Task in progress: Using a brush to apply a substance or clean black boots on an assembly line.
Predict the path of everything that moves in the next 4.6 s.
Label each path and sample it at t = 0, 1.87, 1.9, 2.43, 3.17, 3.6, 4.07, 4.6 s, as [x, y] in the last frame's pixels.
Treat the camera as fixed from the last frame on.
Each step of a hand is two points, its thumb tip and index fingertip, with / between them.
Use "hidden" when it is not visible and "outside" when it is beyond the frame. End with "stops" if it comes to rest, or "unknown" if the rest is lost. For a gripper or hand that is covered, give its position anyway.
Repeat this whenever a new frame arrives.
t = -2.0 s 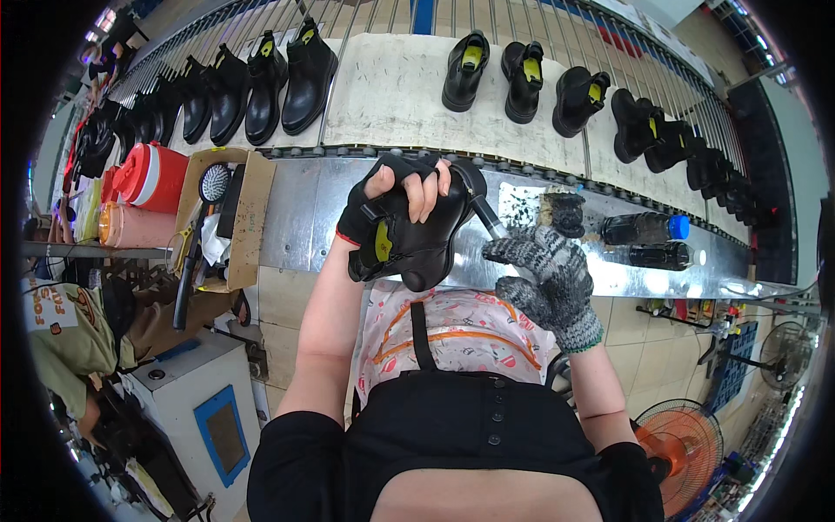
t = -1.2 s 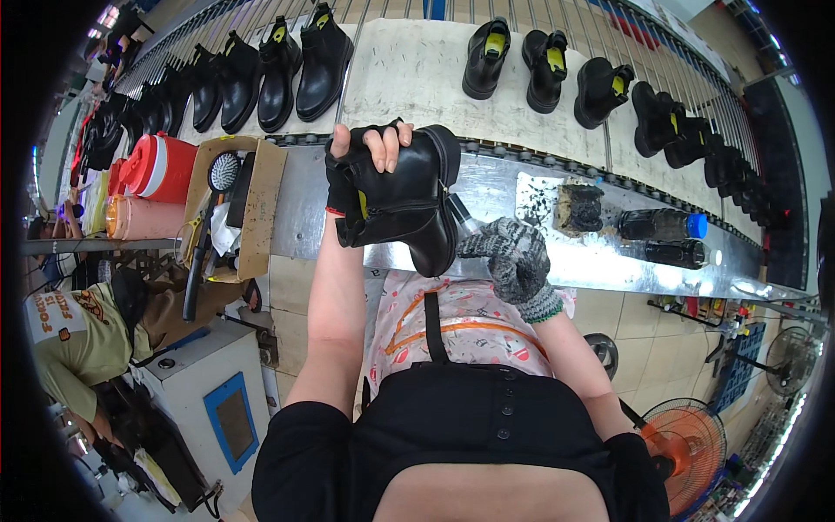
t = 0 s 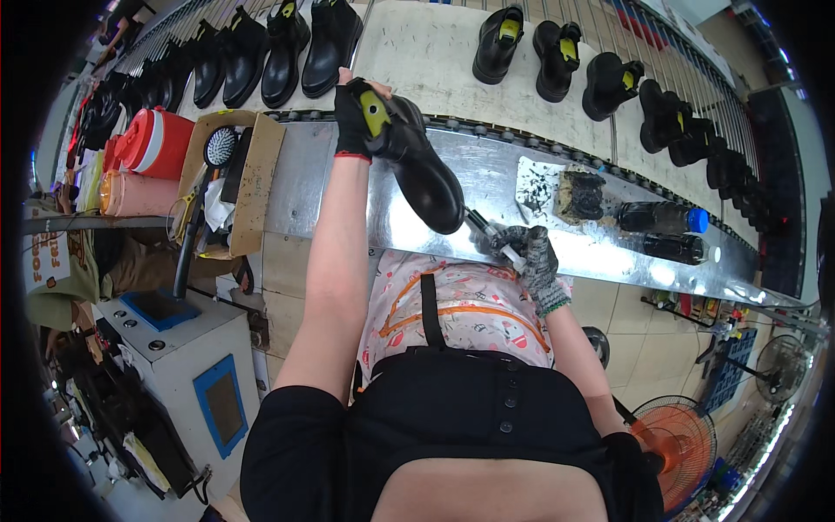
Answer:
black ankle boot: [411, 159] [449, 213] [449, 213] [460, 212] [469, 192] [440, 67] [445, 35] [453, 45]
syringe-like applicator brush: [491, 235] [514, 235] [514, 236] [526, 269] [550, 282] [549, 255] [526, 221] [524, 222]
grey knitted glove: [535, 264] [554, 277] [554, 278] [570, 306] [586, 323] [547, 297] [539, 264] [512, 240]
left hand: [334, 70]/[378, 94] [420, 247]/[394, 210] [423, 249]/[399, 213] [449, 252]/[439, 223] [439, 205]/[458, 207] [429, 71]/[429, 67] [443, 39]/[414, 33] [474, 160]/[467, 166]
right hand: [539, 225]/[498, 230] [536, 236]/[514, 240] [537, 236]/[514, 242] [557, 277]/[528, 281] [580, 300]/[547, 303] [541, 268]/[560, 247] [512, 240]/[523, 222] [512, 271]/[511, 240]

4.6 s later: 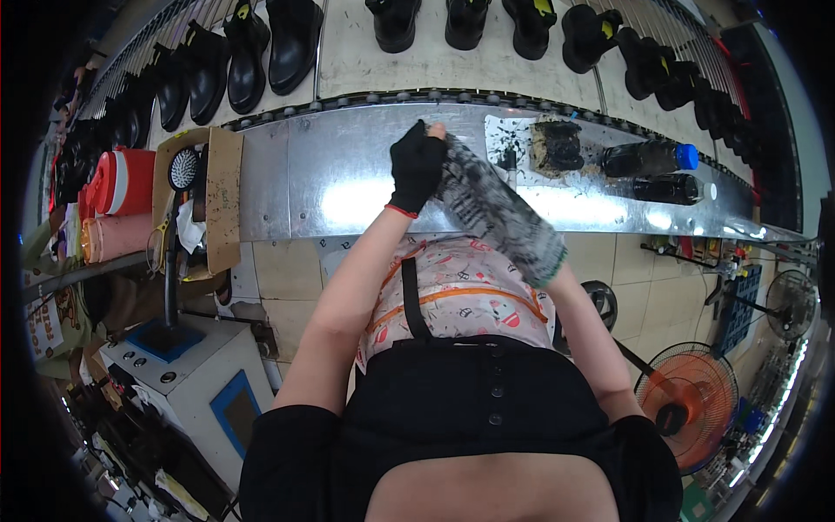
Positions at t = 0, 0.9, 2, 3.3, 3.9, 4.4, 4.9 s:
grey knitted glove: [493, 209] [412, 171] stops
left hand: [438, 130]/[433, 138] [442, 265]/[445, 246] [451, 218]/[451, 177] unknown
right hand: [497, 242]/[491, 209] [493, 287]/[483, 273] [454, 220]/[464, 203] unknown

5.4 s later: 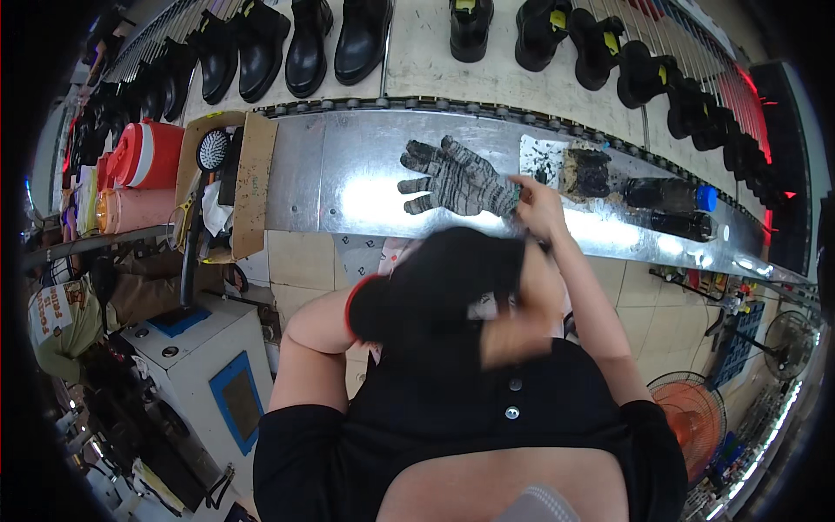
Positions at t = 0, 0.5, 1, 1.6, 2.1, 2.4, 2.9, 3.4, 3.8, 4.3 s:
black ankle boot: [363, 39] [363, 39] [363, 39] [363, 39] [363, 39] [363, 39] [363, 39] [363, 39] [363, 39] [399, 15]
syringe-like applicator brush: [538, 202] [538, 202] [538, 202] [538, 202] [538, 202] [538, 202] [540, 202] [551, 238] [493, 159] [490, 158]
grey knitted glove: [463, 180] [472, 182] [462, 148] [502, 185] [458, 222] [542, 235] [557, 243] [557, 277] [511, 195] [506, 189]
left hand: [538, 319]/[528, 302] [475, 170]/[463, 150] [496, 189]/[484, 183] [520, 274]/[516, 256] [537, 273]/[551, 262] [524, 461]/[540, 451] [552, 378]/[544, 373] [448, 196]/[448, 202] [442, 90]/[430, 85] [421, 26]/[393, 23]
right hand: [518, 198]/[512, 181] [480, 165]/[483, 160] [497, 193]/[492, 166] [449, 171]/[457, 150] [431, 240]/[423, 224] [500, 220]/[507, 186] [534, 221]/[552, 194] [537, 256]/[544, 228] [485, 177]/[495, 140] [477, 174]/[484, 141]

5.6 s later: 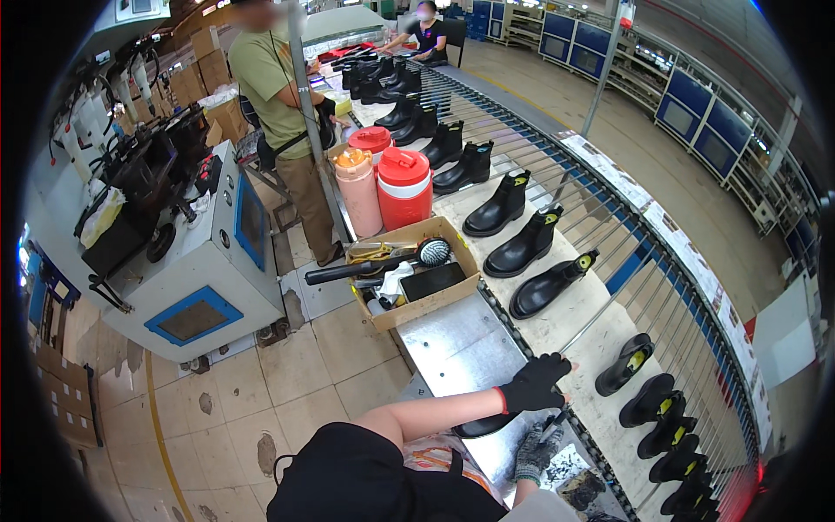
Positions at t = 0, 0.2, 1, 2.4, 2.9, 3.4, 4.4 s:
black ankle boot: [502, 414] [502, 413] [503, 409] [507, 399] [516, 415] [570, 444] [586, 458]
syringe-like applicator brush: [551, 428] [552, 427] [548, 428] [561, 423] [579, 517] [566, 521] [611, 475]
grey knitted glove: [532, 454] [534, 453] [536, 451] [538, 452] outside outside outside
left hand: [566, 396]/[572, 360] [562, 396]/[568, 370] [573, 386]/[573, 355] [544, 327]/[543, 355] [532, 318]/[534, 363] [543, 377]/[546, 413] [554, 409]/[545, 441]
right hand: [537, 426]/[555, 424] [536, 427]/[554, 426] [538, 427]/[552, 423] [537, 430]/[544, 424] [547, 510]/[573, 509] outside/[558, 521] [539, 511]/[566, 489]

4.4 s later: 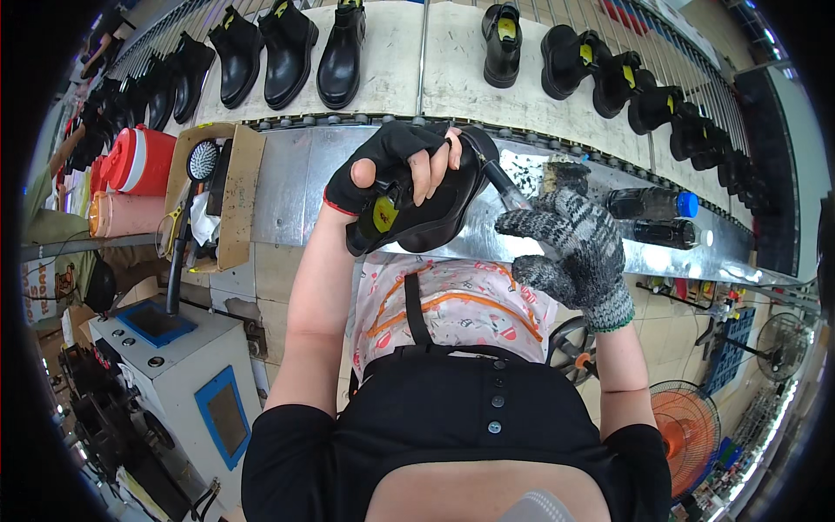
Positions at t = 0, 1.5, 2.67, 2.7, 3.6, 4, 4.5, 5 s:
black ankle boot: [431, 202] [370, 167] [385, 158] [386, 158] [419, 180] [425, 195] [425, 204] [431, 198]
syringe-like applicator brush: [508, 192] [436, 185] [479, 218] [482, 216] [504, 197] [490, 203] [496, 240] [501, 257]
grey knitted glove: [577, 254] [502, 222] [520, 245] [524, 245] [541, 232] [530, 243] [540, 263] [556, 301]
left hand: [336, 179]/[414, 200] [260, 122]/[323, 137] [318, 95]/[323, 98] [319, 95]/[322, 96] [401, 179]/[341, 166] [407, 230]/[368, 202] [410, 259]/[392, 223] [431, 247]/[417, 218]
right hand: [508, 272]/[511, 221] [460, 223]/[443, 213] [521, 197]/[482, 210] [521, 197]/[483, 209] [508, 201]/[499, 194] [497, 206]/[485, 203] [508, 221]/[482, 228] [519, 289]/[506, 282]

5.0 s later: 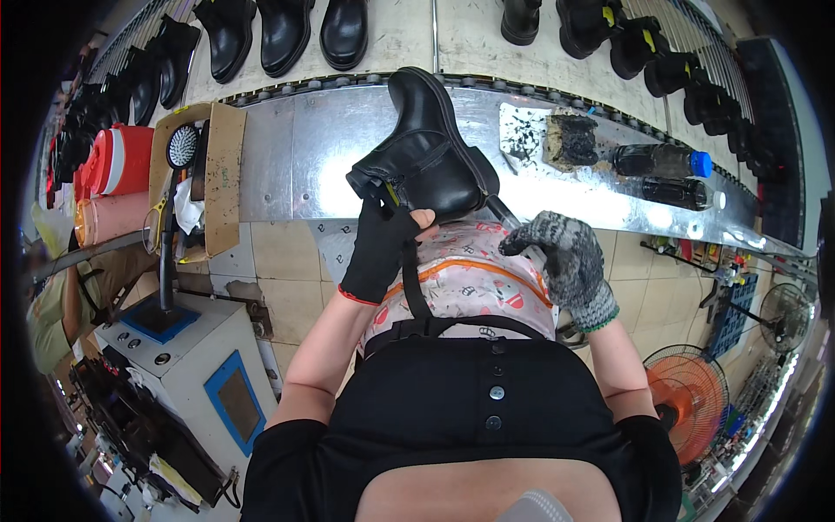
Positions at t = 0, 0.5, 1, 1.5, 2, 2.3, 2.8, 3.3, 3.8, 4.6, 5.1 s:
black ankle boot: [425, 157] [424, 148] [421, 130] [426, 116] [427, 110] [425, 114] [421, 114] [423, 119] [424, 119] outside [466, 1]
syringe-like applicator brush: [506, 218] [527, 234] [573, 199] [571, 174] [573, 197] [565, 175] [517, 157] [521, 157] [581, 187] [561, 199] [560, 206]
grey knitted glove: [569, 265] [586, 275] [566, 247] [565, 227] [577, 266] [586, 250] [582, 230] [598, 220] [580, 238] [556, 229] [555, 236]
left hand: [429, 211]/[411, 180] [416, 190]/[413, 168] [403, 166]/[417, 151] [396, 141]/[419, 128] [393, 136]/[419, 122] [393, 138]/[419, 123] [389, 140]/[415, 122] [392, 146]/[418, 131] [392, 153]/[412, 132] [490, 8]/outside [472, 51]/[443, 18]
right hand: [528, 253]/[513, 246] [572, 243]/[541, 237] [544, 211]/[563, 185] [549, 191]/[573, 171] [562, 229]/[565, 216] [564, 221]/[564, 204] [516, 243]/[520, 192] [549, 203]/[536, 185] [572, 199]/[591, 179] [545, 203]/[555, 195] [539, 208]/[549, 199]

